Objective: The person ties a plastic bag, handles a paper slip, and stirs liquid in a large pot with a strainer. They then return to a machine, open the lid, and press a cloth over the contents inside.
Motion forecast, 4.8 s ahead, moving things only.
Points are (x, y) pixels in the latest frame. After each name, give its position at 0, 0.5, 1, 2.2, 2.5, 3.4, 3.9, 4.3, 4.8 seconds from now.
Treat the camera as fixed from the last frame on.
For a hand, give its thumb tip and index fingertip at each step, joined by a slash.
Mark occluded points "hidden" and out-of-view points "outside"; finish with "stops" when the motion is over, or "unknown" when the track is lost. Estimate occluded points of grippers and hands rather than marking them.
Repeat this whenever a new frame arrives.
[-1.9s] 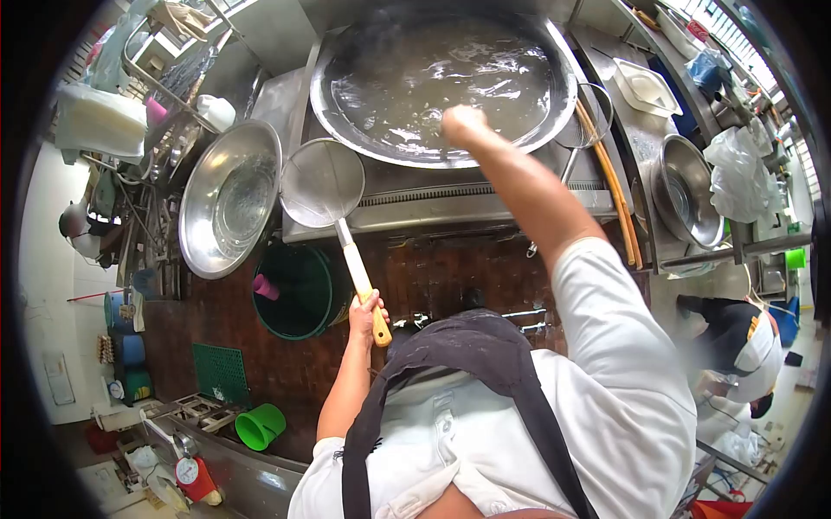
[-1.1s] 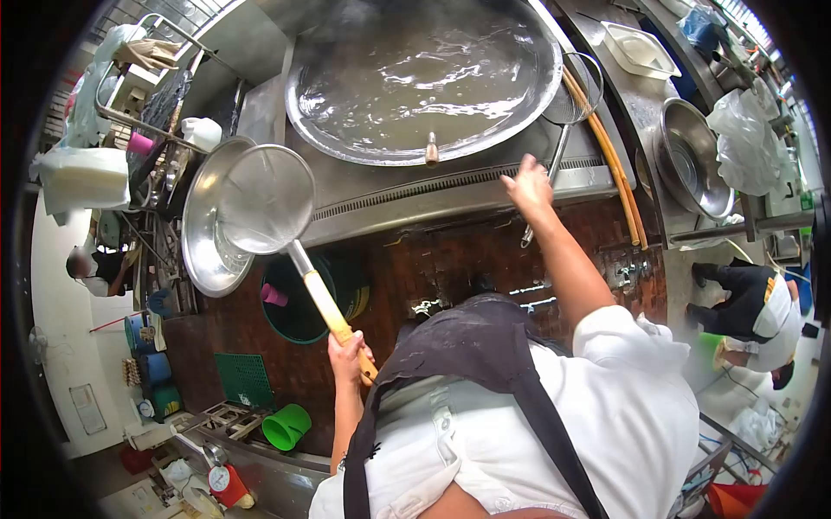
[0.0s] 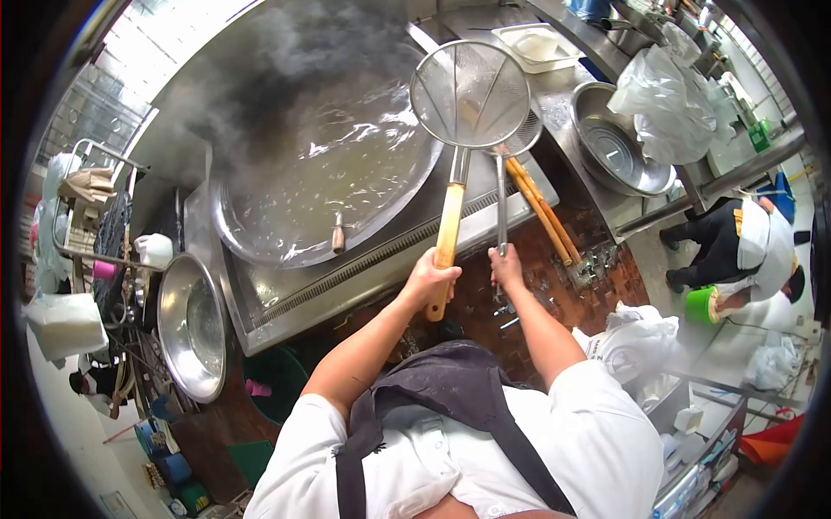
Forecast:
mesh strainer with wooden handle: (466, 119) (492, 138) (485, 137) stops
mesh strainer with metal handle: (509, 145) (502, 174) (500, 182) (500, 182) (500, 182) (500, 182) (500, 182) hidden hidden
left hand: (461, 267)/(450, 257) (479, 257)/(469, 246) (456, 281)/(452, 266) (396, 294)/(399, 285) (407, 295)/(410, 284) (404, 302)/(407, 290) (378, 322)/(382, 311) (338, 350)/(341, 341) (289, 438)/(289, 427)
right hand: (491, 246)/(497, 249) (499, 247)/(490, 254) (501, 250)/(502, 246) (439, 293)/(433, 283) (444, 293)/(439, 282) (436, 302)/(429, 290) (397, 319)/(390, 310) (348, 354)/(342, 345) (297, 445)/(290, 439)

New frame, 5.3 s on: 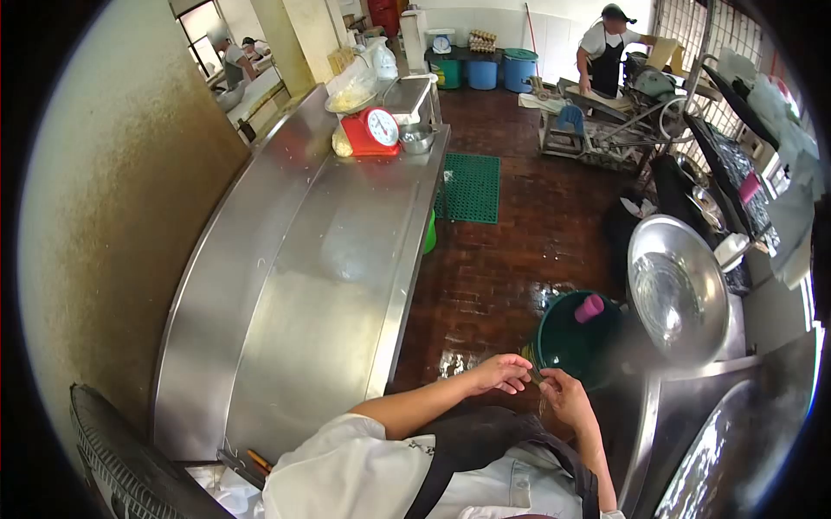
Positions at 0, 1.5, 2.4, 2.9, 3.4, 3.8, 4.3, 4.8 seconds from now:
steel mixer lid with handle: (405, 96) (405, 96) (405, 96) (395, 89) (386, 57) (374, 57) stops
white cloth: (432, 99) (432, 99) (432, 99) (432, 99) (432, 99) (397, 93) (397, 92) (413, 26)
left hand: (526, 367)/(530, 366) (485, 103)/(487, 106) (412, 97)/(417, 99) (409, 98)/(413, 99) (380, 60)/(385, 63) (360, 60)/(363, 64) stops
right hand: (544, 382)/(546, 369) (501, 106)/(500, 106) (470, 61)/(466, 63) (442, 52)/(438, 54) (428, 60)/(424, 62) (418, 76)/(418, 74) (418, 69)/(422, 70) (431, 10)/(430, 10)

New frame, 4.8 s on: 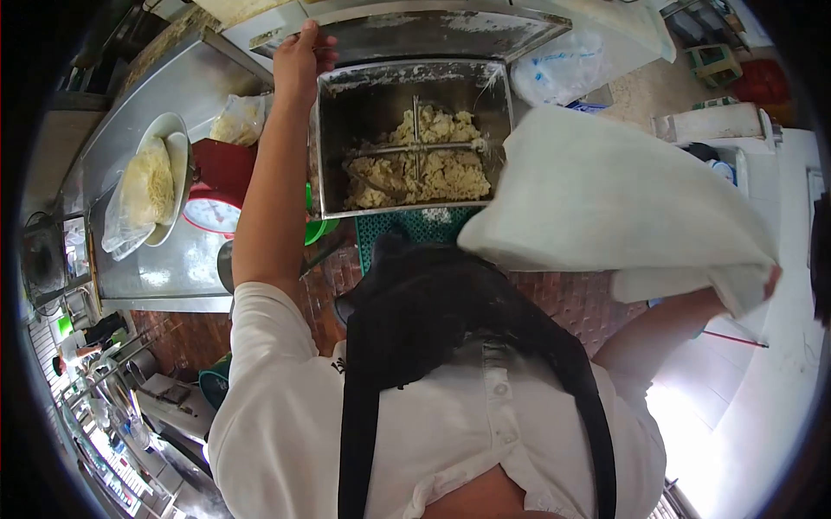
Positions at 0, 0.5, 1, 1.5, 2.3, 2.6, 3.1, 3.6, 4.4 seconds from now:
steel mixer lid with handle: (415, 31) (413, 52) (417, 51) (420, 127) (413, 136) stops
white cloth: (623, 201) (647, 248) (636, 217) (663, 251) (640, 189) (599, 138) (492, 115) (437, 108) (423, 112)
left hand: (311, 20)/(323, 33) (312, 58)/(328, 71) (369, 42)/(386, 54) (395, 181)/(404, 200) (438, 209)/(425, 197) (541, 159)/(537, 134) (401, 61)/(423, 54) (435, 122)/(430, 87) (428, 127)/(413, 110)
right hand: (756, 263)/(760, 245) (769, 266)/(761, 241) (761, 264)/(751, 232) (782, 322)/(778, 290) (766, 218)/(745, 171) (707, 130)/(654, 83) (586, 111)/(538, 102) (572, 168)/(586, 163) (575, 175)/(584, 176)

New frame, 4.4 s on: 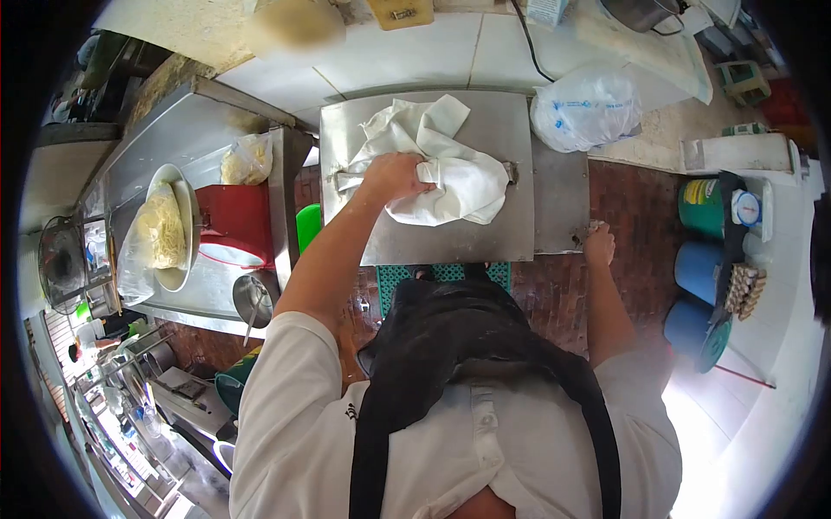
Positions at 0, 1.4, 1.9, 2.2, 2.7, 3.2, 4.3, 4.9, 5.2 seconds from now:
right hand: (593, 225)/(603, 226) (594, 220)/(607, 230) (597, 220)/(607, 235) (594, 214)/(606, 217) (526, 183)/(542, 168) (521, 182)/(542, 166) (597, 233)/(603, 225) stops

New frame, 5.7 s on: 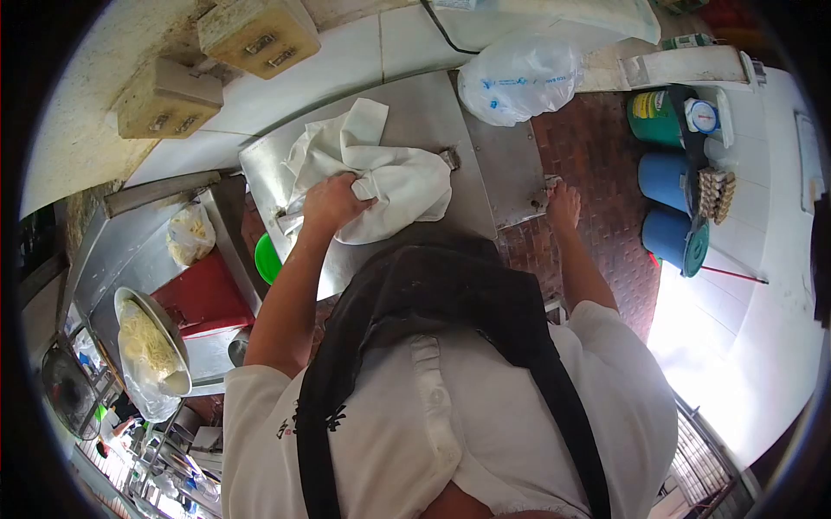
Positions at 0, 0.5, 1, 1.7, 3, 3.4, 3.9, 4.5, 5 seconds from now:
right hand: (550, 189)/(559, 182) (551, 184)/(561, 183) (551, 184)/(562, 184) (450, 182)/(466, 151) (454, 180)/(472, 149) (453, 181)/(471, 149) (449, 179)/(464, 148) stops

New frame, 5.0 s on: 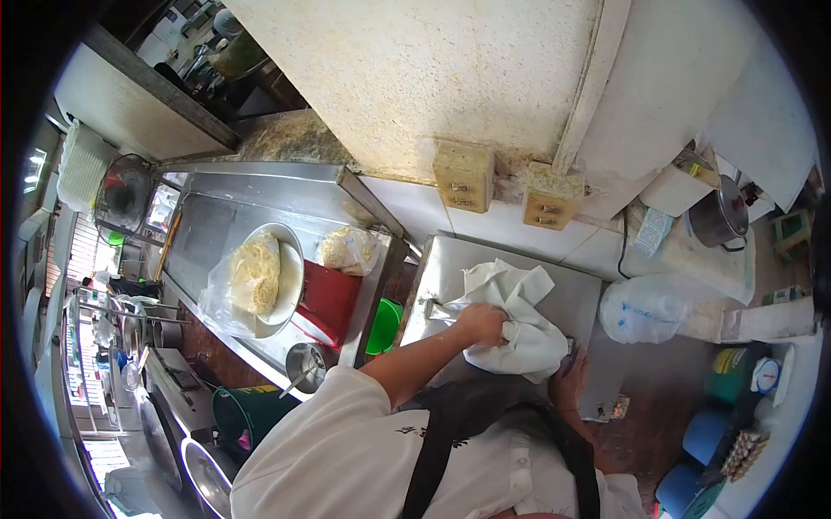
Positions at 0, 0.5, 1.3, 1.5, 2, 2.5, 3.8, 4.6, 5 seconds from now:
white cloth: (513, 320) (515, 321) (518, 324) (518, 324) (517, 322) (515, 323) (477, 437) (517, 465) (477, 469)
left hand: (505, 341)/(501, 319) (504, 343)/(502, 320) (510, 343)/(507, 318) (509, 343)/(506, 318) (511, 344)/(508, 318) (507, 341)/(502, 319) (475, 452)/(478, 429) (508, 456)/(507, 444) (479, 462)/(488, 437)
right hand: (564, 360)/(585, 344) (629, 378)/(635, 375) (622, 401)/(630, 407) (620, 400)/(630, 404) (619, 402)/(629, 404) (618, 404)/(632, 397) (530, 438)/(532, 428) (550, 459)/(554, 447) (480, 482)/(481, 467)

